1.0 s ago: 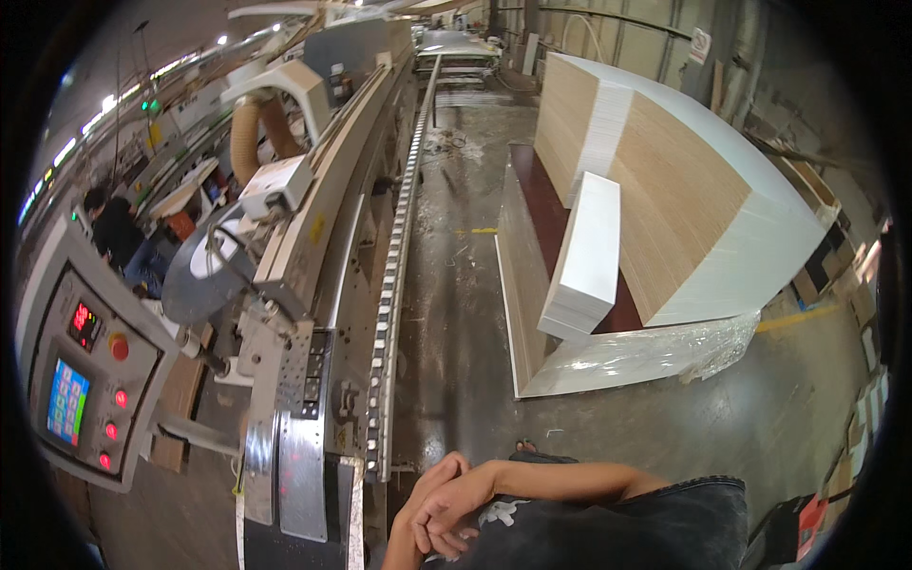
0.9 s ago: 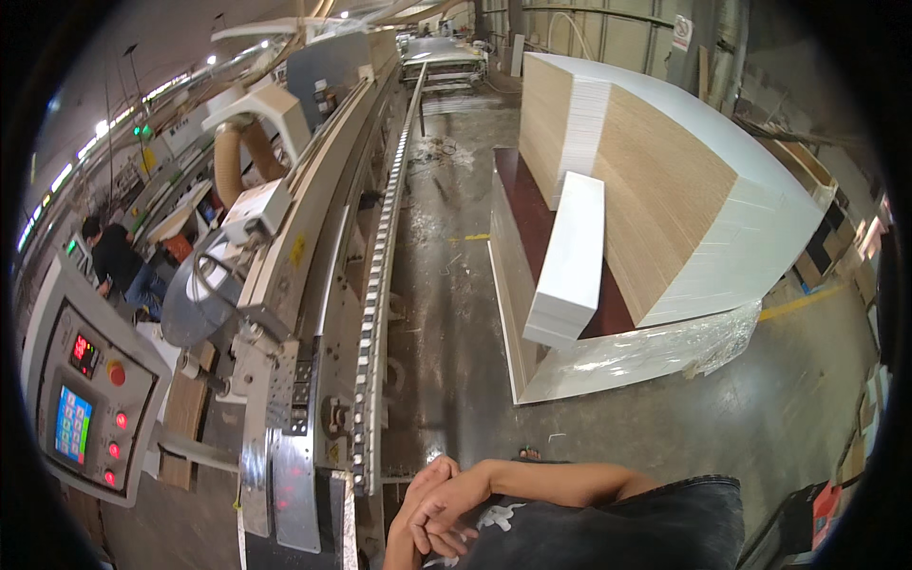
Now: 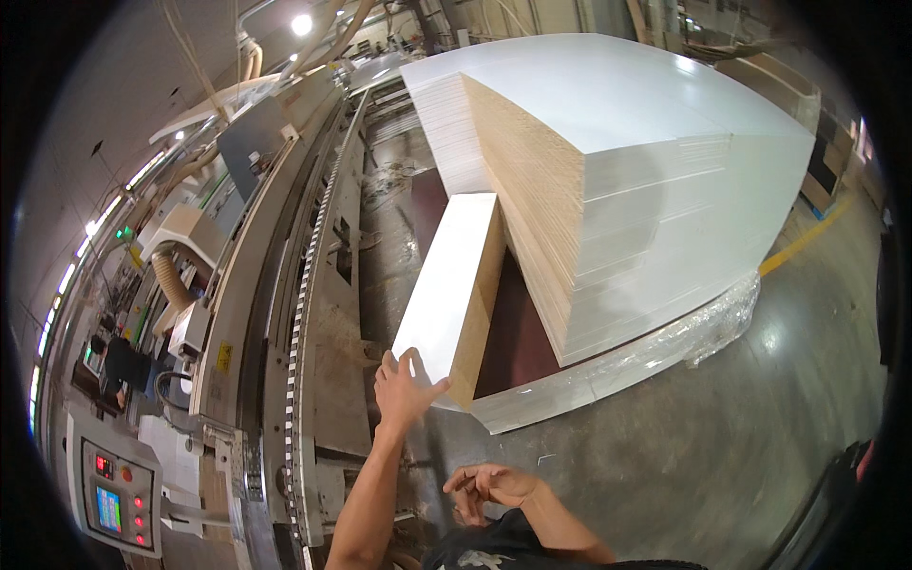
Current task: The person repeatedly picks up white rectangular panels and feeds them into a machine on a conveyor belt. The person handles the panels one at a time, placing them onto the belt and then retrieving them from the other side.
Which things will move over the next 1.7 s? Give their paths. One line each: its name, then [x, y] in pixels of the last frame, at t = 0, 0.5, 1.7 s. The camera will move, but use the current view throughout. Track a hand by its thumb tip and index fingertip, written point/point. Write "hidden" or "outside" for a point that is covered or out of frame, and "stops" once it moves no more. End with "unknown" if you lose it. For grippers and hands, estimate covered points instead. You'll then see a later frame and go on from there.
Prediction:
white rectangular panel: [449, 278] [370, 405] [262, 555]
left hand: [448, 385]/[408, 352] [388, 509]/[352, 469] outside
right hand: [486, 471]/[446, 490] [450, 417]/[437, 419] [288, 534]/[298, 506]

